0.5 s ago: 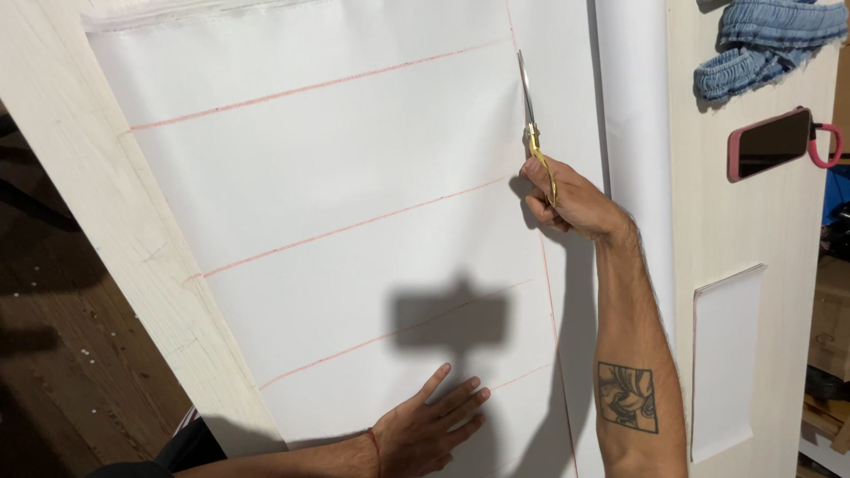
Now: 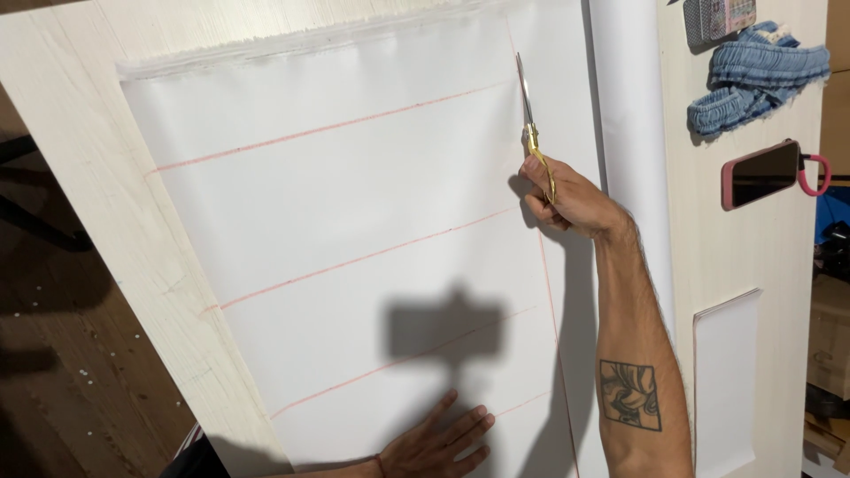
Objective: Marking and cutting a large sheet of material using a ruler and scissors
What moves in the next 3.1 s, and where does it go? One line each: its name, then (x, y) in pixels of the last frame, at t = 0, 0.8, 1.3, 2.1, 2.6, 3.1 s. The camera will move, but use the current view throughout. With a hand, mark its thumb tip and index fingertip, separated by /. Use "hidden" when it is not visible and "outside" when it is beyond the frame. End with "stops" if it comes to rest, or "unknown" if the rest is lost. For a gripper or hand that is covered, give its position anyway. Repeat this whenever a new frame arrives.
gold-handled scissors: (531, 133) (509, 24) (501, 245) outside outside outside
long white fabric strip with red lines: (372, 266) (372, 266) (381, 282) outside outside outside
left hand: (472, 459)/(486, 449) (470, 437)/(491, 424) (465, 467)/(480, 458) outside/(401, 473) outside/(320, 455) outside
right hand: (523, 158)/(539, 186) (500, 38)/(509, 84) (509, 288)/(473, 288) outside outside outside

